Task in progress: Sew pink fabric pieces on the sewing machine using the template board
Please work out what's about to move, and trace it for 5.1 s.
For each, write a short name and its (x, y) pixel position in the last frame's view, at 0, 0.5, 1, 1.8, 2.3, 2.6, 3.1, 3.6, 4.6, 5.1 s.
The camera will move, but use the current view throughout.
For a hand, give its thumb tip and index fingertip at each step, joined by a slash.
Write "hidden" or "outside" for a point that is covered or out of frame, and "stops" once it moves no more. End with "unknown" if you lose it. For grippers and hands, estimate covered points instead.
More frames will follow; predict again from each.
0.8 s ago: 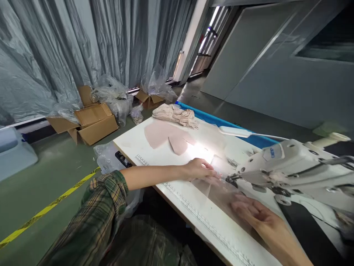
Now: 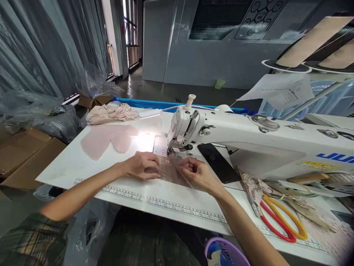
sheer pink fabric piece: (169, 168) (155, 165) (157, 166) (158, 167) stops
left hand: (159, 176)/(156, 172) (151, 167)/(149, 158) (151, 158)/(147, 147) (150, 183)/(149, 179) (151, 183)/(150, 185) (152, 186)/(153, 188) (155, 194)/(157, 191) (157, 191)/(159, 190) (167, 161)/(166, 155) (166, 161)/(168, 154)
right hand: (177, 167)/(178, 166) (170, 166)/(163, 163) (174, 165)/(166, 159) (171, 168)/(164, 160) (174, 170)/(165, 164) (175, 171)/(165, 164) (177, 171)/(167, 167) (178, 171)/(168, 167) (174, 171)/(165, 166) (174, 169)/(165, 164)

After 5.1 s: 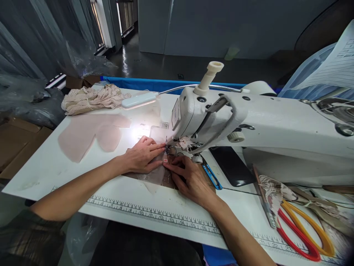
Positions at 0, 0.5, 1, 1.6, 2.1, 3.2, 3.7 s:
left hand: (162, 161)/(165, 150) (162, 161)/(165, 151) (163, 161)/(164, 151) (163, 169)/(163, 162) (163, 166)/(163, 156) (155, 176)/(160, 176) (155, 178)/(155, 175)
right hand: (173, 171)/(162, 164) (173, 171)/(162, 164) (174, 172)/(162, 164) (173, 168)/(165, 158) (173, 167)/(165, 157) (174, 168)/(163, 163) (173, 167)/(164, 161)

